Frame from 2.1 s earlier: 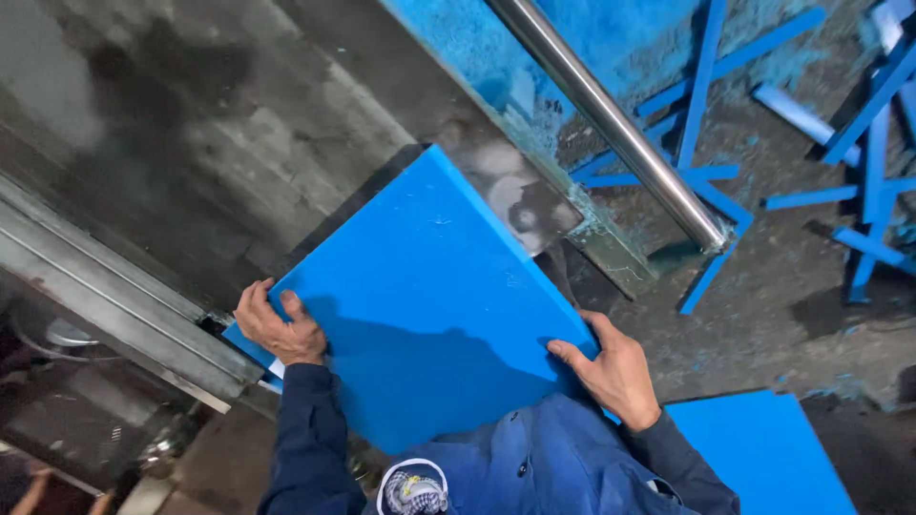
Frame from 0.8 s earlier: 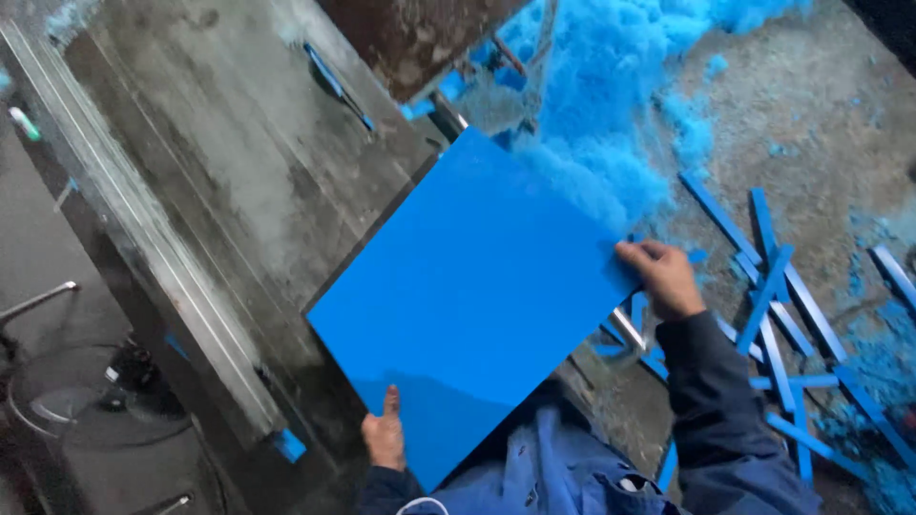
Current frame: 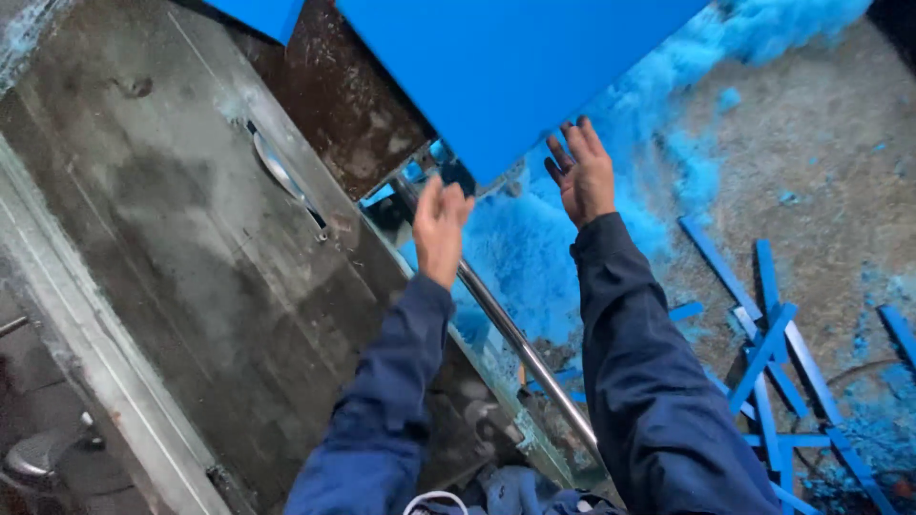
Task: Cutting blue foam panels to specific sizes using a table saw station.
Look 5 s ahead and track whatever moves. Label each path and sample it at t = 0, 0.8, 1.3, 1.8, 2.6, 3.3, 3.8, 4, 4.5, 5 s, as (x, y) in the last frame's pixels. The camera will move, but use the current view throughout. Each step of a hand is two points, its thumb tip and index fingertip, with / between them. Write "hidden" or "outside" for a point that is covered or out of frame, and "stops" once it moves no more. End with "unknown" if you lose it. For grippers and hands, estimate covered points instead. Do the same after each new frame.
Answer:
left hand: (458, 205)/(436, 188) (430, 375)/(411, 341) outside outside outside/(326, 484) outside/(323, 488) outside/(318, 490) outside/(319, 494) (288, 510)/(258, 495) (249, 465)/(214, 456)
right hand: (574, 141)/(584, 124) (468, 399)/(479, 362) outside outside (371, 472)/(353, 442) (281, 452)/(256, 430) outside/(254, 489) outside outside (323, 487)/(295, 450)

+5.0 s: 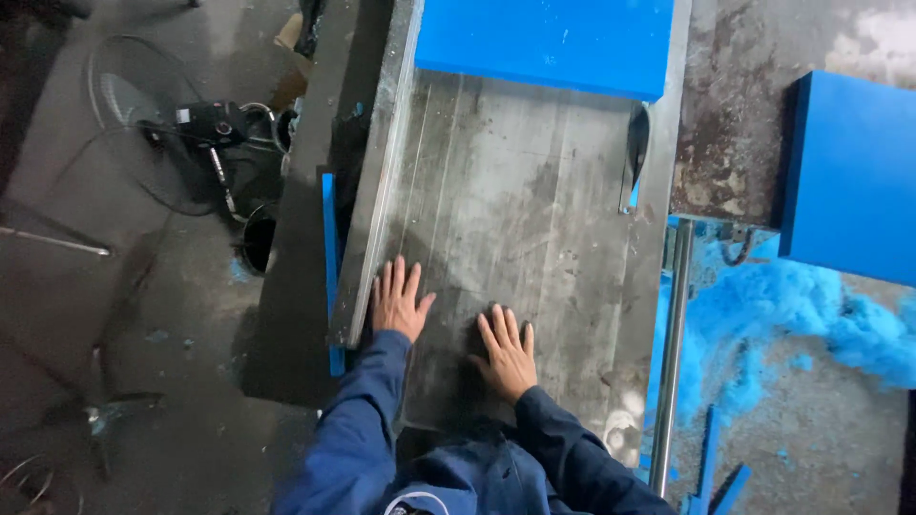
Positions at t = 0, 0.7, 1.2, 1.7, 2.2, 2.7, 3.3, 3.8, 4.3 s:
blue foam panel: (547, 37) (547, 37) (547, 37) (547, 37) (534, 61) (522, 92) (514, 139) (505, 163) (507, 183)
left hand: (432, 294)/(415, 263) (430, 297)/(414, 267) (444, 293)/(436, 264) (462, 279)/(457, 253) (462, 277)/(457, 249) (460, 280)/(456, 253) (462, 286)/(458, 262) (460, 227)/(452, 199) (452, 264)/(440, 231)
right hand: (473, 360)/(484, 317) (470, 359)/(476, 296) (476, 352)/(475, 297) (502, 168)/(515, 146) (492, 78)/(517, 57) (483, 106)/(511, 83) (474, 151)/(503, 127) (467, 190)/(495, 163) (462, 229)/(490, 201)

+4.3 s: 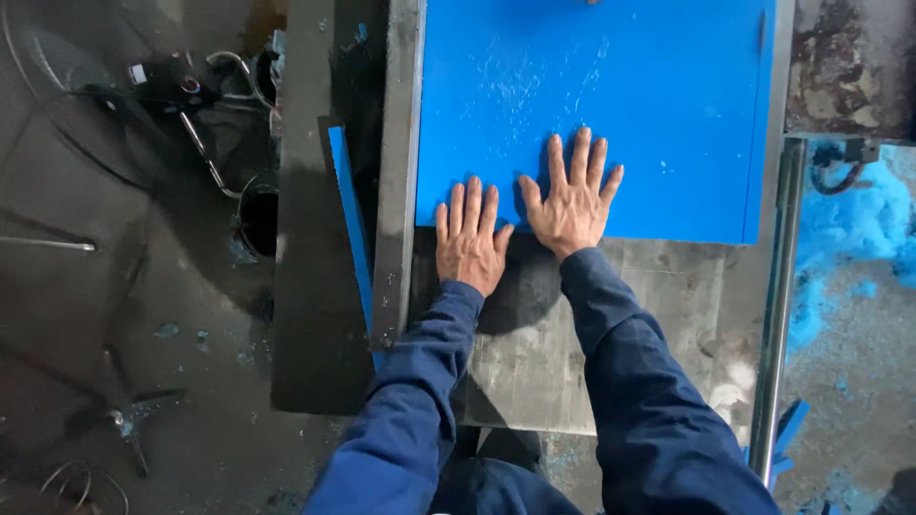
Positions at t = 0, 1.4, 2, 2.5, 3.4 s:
blue foam panel: (590, 107) (542, 344) (567, 336) (601, 388) outside
blue foam offcut strip: (761, 126) (813, 151) hidden hidden hidden
left hand: (510, 227)/(492, 186) (403, 394)/(371, 392) (424, 382)/(394, 360) (462, 369)/(445, 358) (891, 330)/(871, 293)
right hand: (522, 180)/(556, 137) (767, 254)/(771, 264) (684, 474)/(640, 462) (740, 504)/(712, 476) outside

